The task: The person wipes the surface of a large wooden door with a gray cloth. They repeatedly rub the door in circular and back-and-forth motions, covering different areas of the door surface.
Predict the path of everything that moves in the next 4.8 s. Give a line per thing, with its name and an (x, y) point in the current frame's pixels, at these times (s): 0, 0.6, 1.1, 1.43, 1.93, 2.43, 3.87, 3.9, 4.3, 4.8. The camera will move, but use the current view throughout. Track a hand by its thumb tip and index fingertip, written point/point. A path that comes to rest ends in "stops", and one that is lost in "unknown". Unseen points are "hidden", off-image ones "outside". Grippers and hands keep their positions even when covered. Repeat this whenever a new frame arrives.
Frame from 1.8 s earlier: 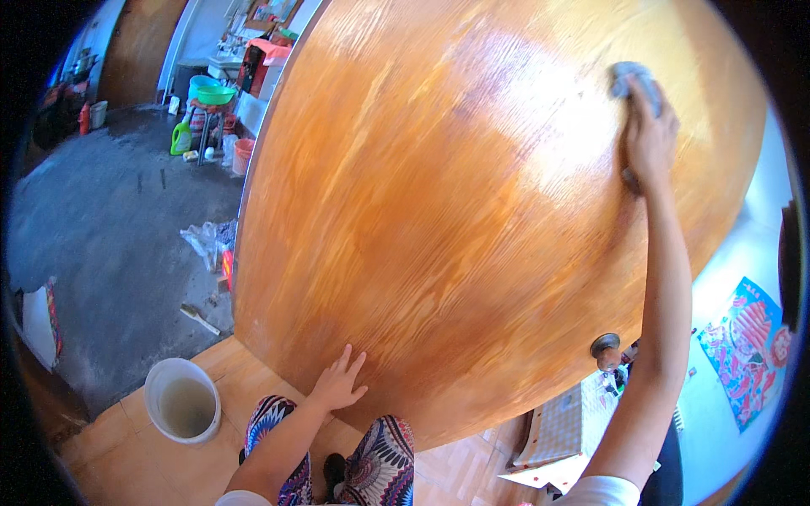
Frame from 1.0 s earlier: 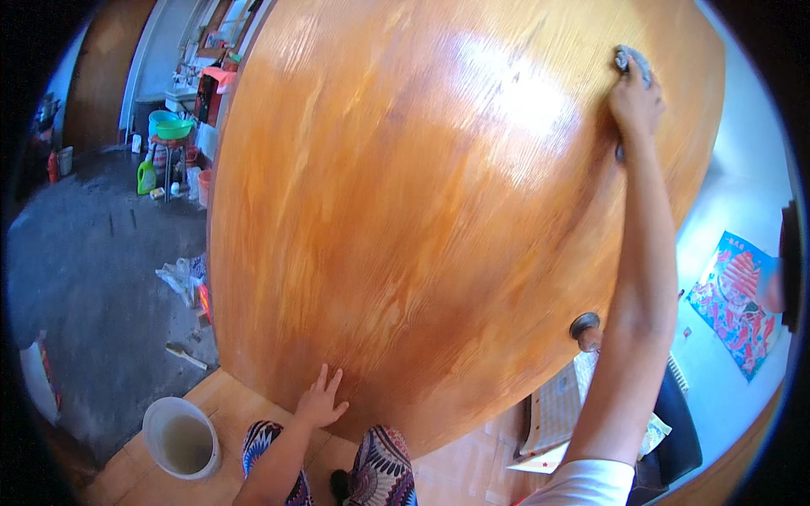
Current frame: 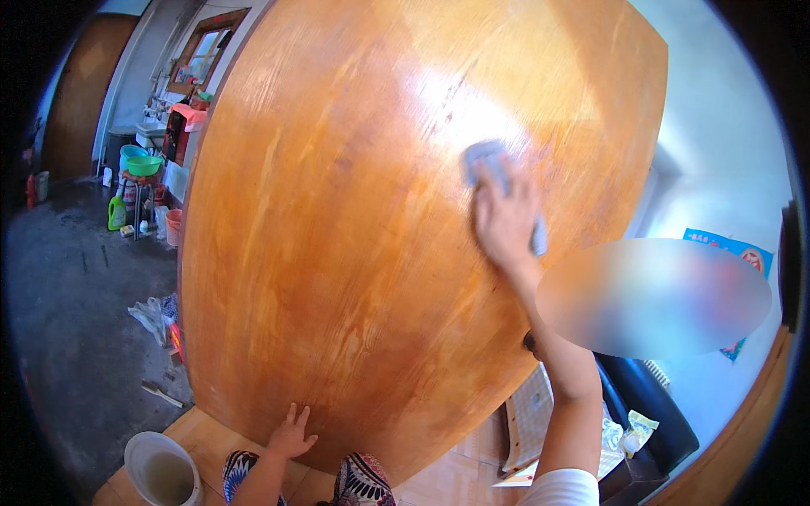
gray cloth: (490, 170) (593, 140) (574, 178) (547, 133) (523, 157) (616, 64) (508, 248) (512, 238) (532, 107) (537, 78)
left hand: (315, 439)/(303, 409) (307, 441)/(296, 411) (317, 439)/(306, 408) (320, 434)/(309, 402) (323, 435)/(315, 403) (321, 435)/(313, 402) (328, 437)/(318, 404) (328, 437)/(318, 404) (331, 441)/(322, 407) (333, 440)/(323, 407)
right hand: (485, 194)/(484, 166) (582, 145)/(592, 126) (566, 203)/(565, 171) (531, 153)/(541, 125) (533, 177)/(527, 146) (605, 67)/(608, 43) (526, 268)/(503, 249) (532, 252)/(509, 232) (544, 133)/(529, 102) (550, 101)/(537, 74)

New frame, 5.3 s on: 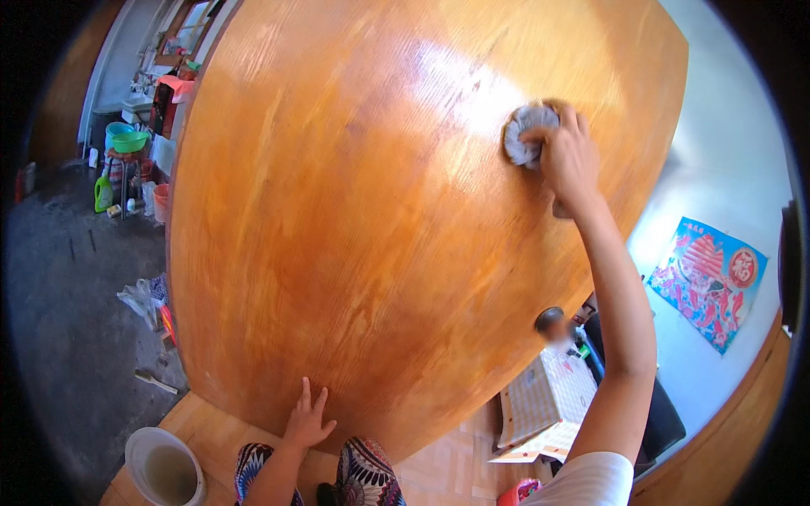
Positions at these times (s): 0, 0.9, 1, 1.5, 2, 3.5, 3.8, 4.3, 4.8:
gray cloth: (530, 134) (519, 117) (489, 163) (511, 37) (515, 37) (521, 42) (456, 109) (501, 45) (516, 44)
right hand: (543, 144)/(530, 138) (533, 140)/(512, 110) (506, 176)/(483, 150) (525, 60)/(508, 30) (527, 57)/(509, 27) (520, 56)/(515, 30) (477, 113)/(457, 85) (513, 69)/(502, 39) (521, 71)/(508, 39)

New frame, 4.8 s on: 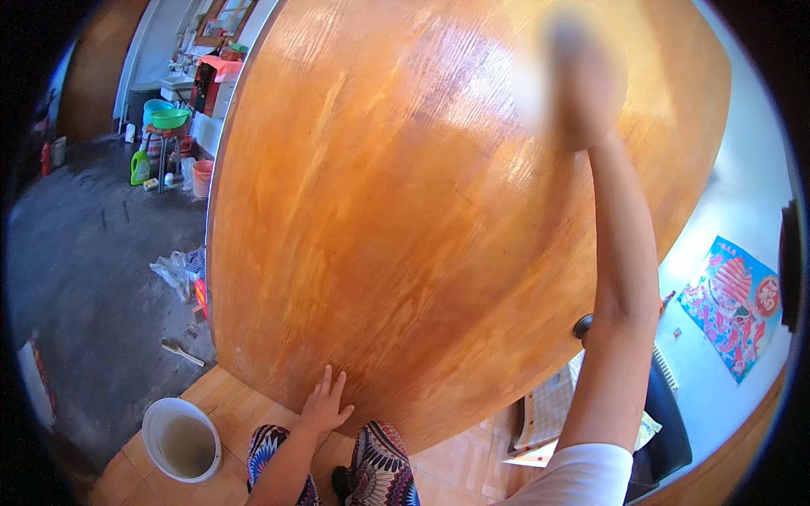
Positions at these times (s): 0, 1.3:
gray cloth: (567, 44) (394, 285)
right hand: (571, 71)/(559, 38) (404, 302)/(384, 283)

